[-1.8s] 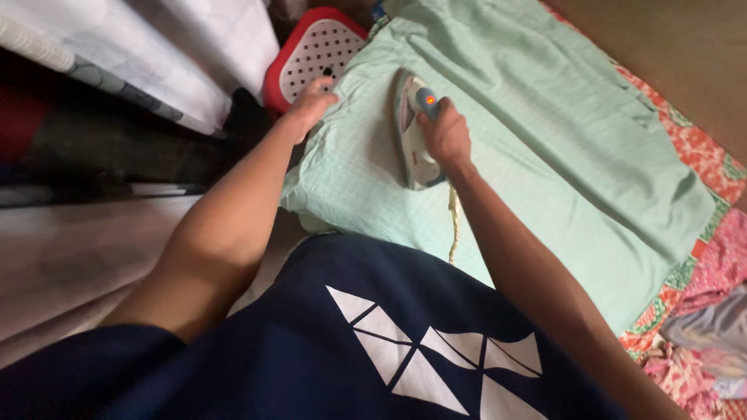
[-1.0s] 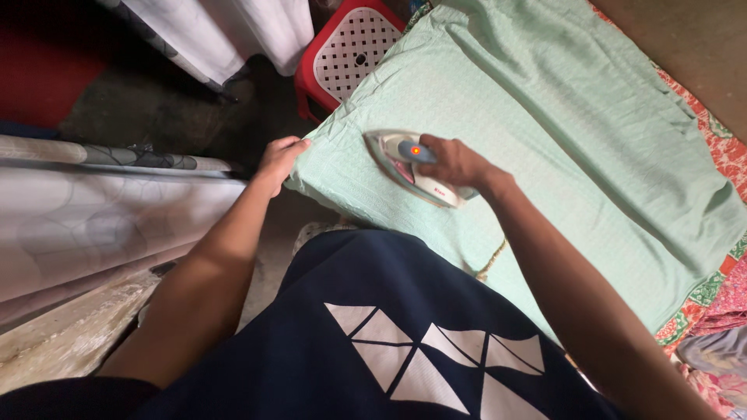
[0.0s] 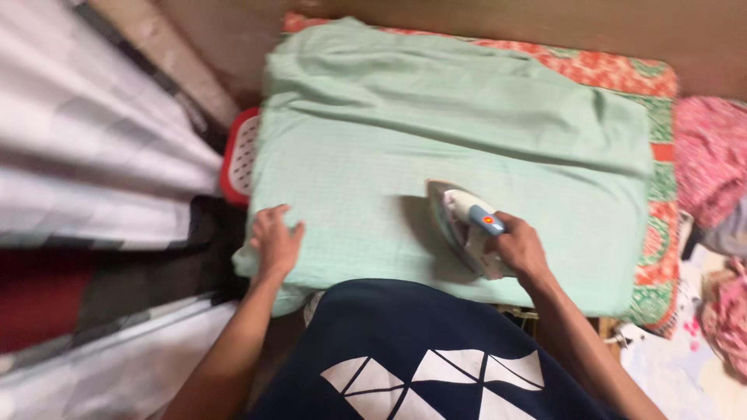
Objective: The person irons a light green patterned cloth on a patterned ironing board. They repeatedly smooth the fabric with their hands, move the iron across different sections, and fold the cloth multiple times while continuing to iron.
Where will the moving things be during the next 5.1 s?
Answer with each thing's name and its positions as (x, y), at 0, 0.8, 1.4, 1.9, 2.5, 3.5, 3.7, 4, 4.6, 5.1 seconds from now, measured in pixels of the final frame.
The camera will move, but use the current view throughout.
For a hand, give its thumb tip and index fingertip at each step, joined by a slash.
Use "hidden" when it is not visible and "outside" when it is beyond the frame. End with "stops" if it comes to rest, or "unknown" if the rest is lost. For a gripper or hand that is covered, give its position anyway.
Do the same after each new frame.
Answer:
white and blue clothes iron: (469, 231) (720, 231) (716, 185) (691, 208) (686, 203) stops
light green patterned cloth: (449, 163) (423, 154) (414, 160) (397, 165) (397, 165) (394, 181) (395, 174) (401, 168) (425, 165) (434, 154)
left hand: (302, 226)/(287, 207) (503, 149)/(510, 141) (449, 195)/(452, 162) (418, 239)/(419, 212) (307, 243)/(288, 222) (234, 205)/(235, 207) (231, 204)/(227, 202) (244, 203)/(247, 197) (227, 137)/(228, 126) (248, 20)/(243, 14)
right hand: (490, 248)/(487, 228) (669, 264)/(683, 246) (652, 209)/(678, 201) (607, 235)/(632, 228) (550, 244)/(570, 232) (542, 263)/(552, 260) (551, 268)/(549, 269) (582, 273)/(568, 255) (643, 210)/(647, 185) (666, 113)/(671, 81)

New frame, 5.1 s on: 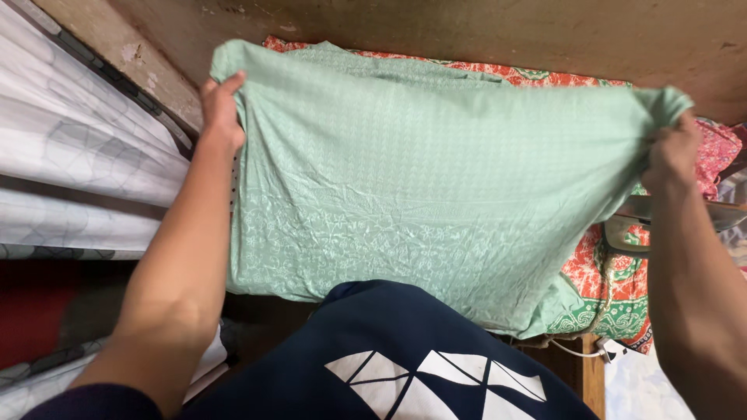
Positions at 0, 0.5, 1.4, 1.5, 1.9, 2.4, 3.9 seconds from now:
light green patterned cloth: (426, 181) (417, 182) (414, 194) (411, 194) (411, 194) (414, 201) (420, 193)
left hand: (241, 73)/(236, 67) (243, 95)/(243, 88) (240, 115)/(205, 105) (248, 152)/(215, 141) (256, 264)/(212, 259) (249, 289)/(237, 290) (229, 261)/(227, 263)
right hand: (651, 132)/(652, 102) (614, 152)/(618, 129) (601, 155)/(612, 156) (588, 169)/(608, 156) (534, 304)/(566, 300) (566, 298)/(574, 310) (527, 289)/(548, 285)

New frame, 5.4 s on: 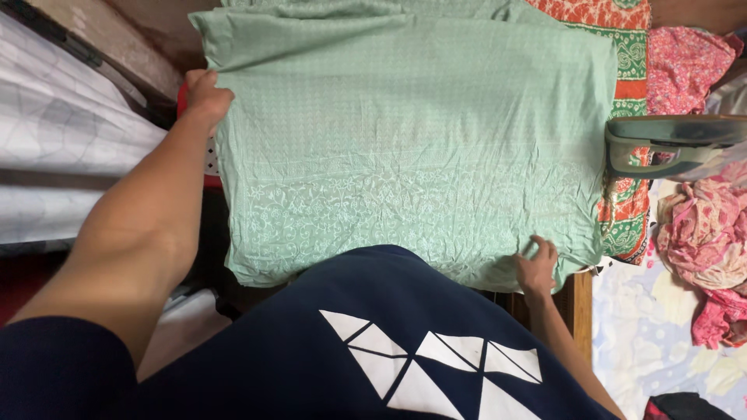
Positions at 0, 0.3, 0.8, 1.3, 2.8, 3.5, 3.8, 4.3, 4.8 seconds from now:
white and blue clothes iron: (677, 142) (677, 142) (677, 142) (677, 142) (677, 142) (677, 142) (684, 159) (609, 189) (537, 208)
left hand: (232, 94)/(216, 74) (248, 98)/(215, 63) (262, 253)/(234, 224) (350, 218)/(352, 185) (317, 202)/(291, 172) (277, 283)/(247, 271) (374, 230)/(363, 200) (372, 231)/(368, 198) (365, 228)/(368, 204)
right hand: (514, 256)/(533, 237) (523, 254)/(543, 238) (537, 254)/(562, 238) (545, 216)/(559, 203) (521, 218)/(531, 191) (604, 207)/(635, 202) (625, 181)/(648, 170) (615, 198)/(613, 192) (562, 176)/(557, 187)

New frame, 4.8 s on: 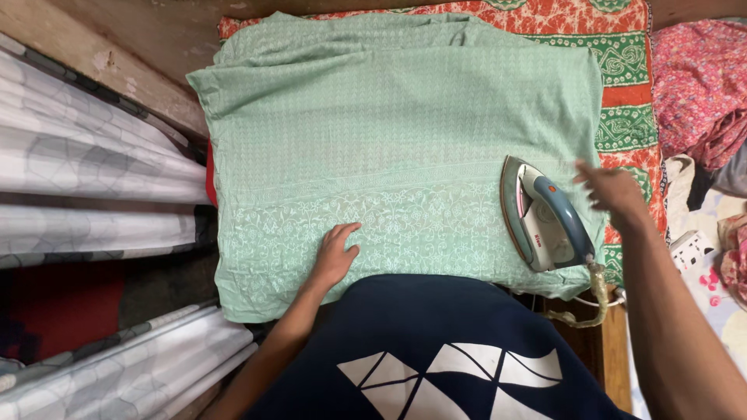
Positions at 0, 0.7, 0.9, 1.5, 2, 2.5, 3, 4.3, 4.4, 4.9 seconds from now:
white and blue clothes iron: (543, 216) (543, 216) (543, 216) (543, 216) (550, 207) (600, 197) (554, 229) (574, 215) (578, 209) (619, 194)
light green patterned cloth: (403, 157) (408, 149) (407, 146) stops
left hand: (356, 248)/(359, 225) (358, 237)/(361, 229) (357, 236)/(361, 229) (367, 237)/(356, 223) (353, 233)/(322, 208) (333, 233)/(305, 204) (329, 234)/(309, 201) (321, 239)/(279, 210) (321, 241)/(279, 211) (315, 237)/(282, 212)
right hand: (572, 176)/(573, 189) (612, 143)/(622, 138) (614, 144)/(618, 144) (617, 165)/(614, 167) (562, 182)/(578, 191) (624, 169)/(648, 177) (566, 206)/(586, 218) (595, 189)/(598, 206) (601, 185)/(603, 202) (646, 161)/(649, 179)

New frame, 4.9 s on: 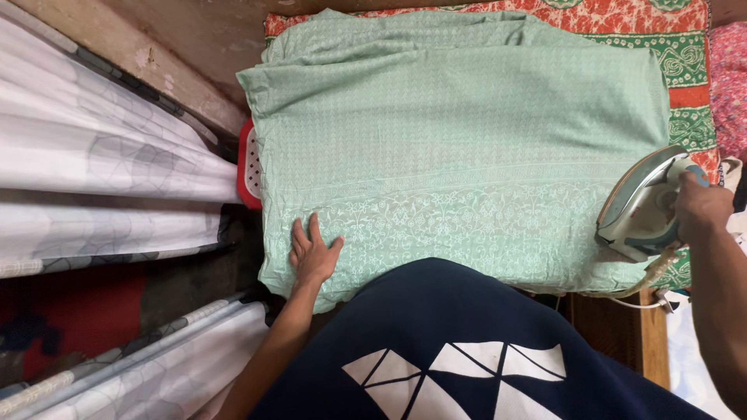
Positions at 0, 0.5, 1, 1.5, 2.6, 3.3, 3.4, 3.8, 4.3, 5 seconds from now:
white and blue clothes iron: (648, 205) (587, 232) (623, 209) (556, 227) (523, 222) (514, 213) (515, 211) (480, 209) (523, 210) (691, 204)
light green patterned cloth: (458, 152) (458, 152) (458, 152) (458, 152) (459, 147) (470, 141) (470, 140) (477, 141) stops
left hand: (344, 240)/(309, 213) (315, 250)/(271, 233) (315, 246)/(271, 223) (341, 235)/(317, 206) (299, 233)/(270, 220) (275, 234)/(266, 236) (274, 238)/(264, 236) (341, 227)/(334, 198) (336, 226)/(320, 197) (393, 229)/(373, 188)
right hand: (681, 174)/(682, 192) (602, 239)/(601, 221) (630, 204)/(646, 195) (573, 230)/(563, 210) (537, 227)/(532, 211) (523, 217)/(517, 200) (522, 215)/(520, 199) (478, 209)/(478, 197) (529, 205)/(532, 192) (711, 200)/(719, 199)

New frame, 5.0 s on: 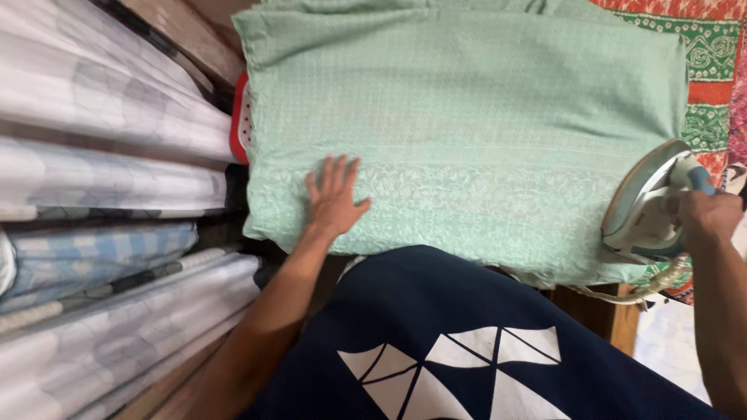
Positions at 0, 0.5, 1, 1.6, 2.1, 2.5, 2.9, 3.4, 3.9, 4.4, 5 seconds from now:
white and blue clothes iron: (654, 204) (579, 214) (535, 192) (533, 183) (500, 185) (490, 164) (486, 140) (491, 140) (455, 188) (423, 168) (397, 162)
light green patterned cloth: (461, 128) (461, 128) (461, 128) (461, 128) (461, 128) (461, 128) (461, 128) (461, 128) (481, 107) stops
left hand: (370, 203)/(354, 160) (384, 182)/(361, 153) (412, 171)/(402, 137) (385, 159)/(371, 129) (360, 114)/(344, 86) (347, 94)/(330, 64) (350, 98)/(335, 63) (346, 177)/(332, 143) (312, 171)/(291, 170) (294, 167)/(284, 171) (289, 164)/(289, 164)
right hand: (671, 200)/(678, 201) (592, 219)/(590, 203) (533, 186)/(542, 181) (533, 166)/(543, 174) (494, 180)/(509, 187) (487, 151)/(502, 160) (485, 115)/(498, 127) (485, 119)/(498, 126) (452, 200)/(462, 181) (411, 161)/(436, 160) (383, 152)/(407, 157)

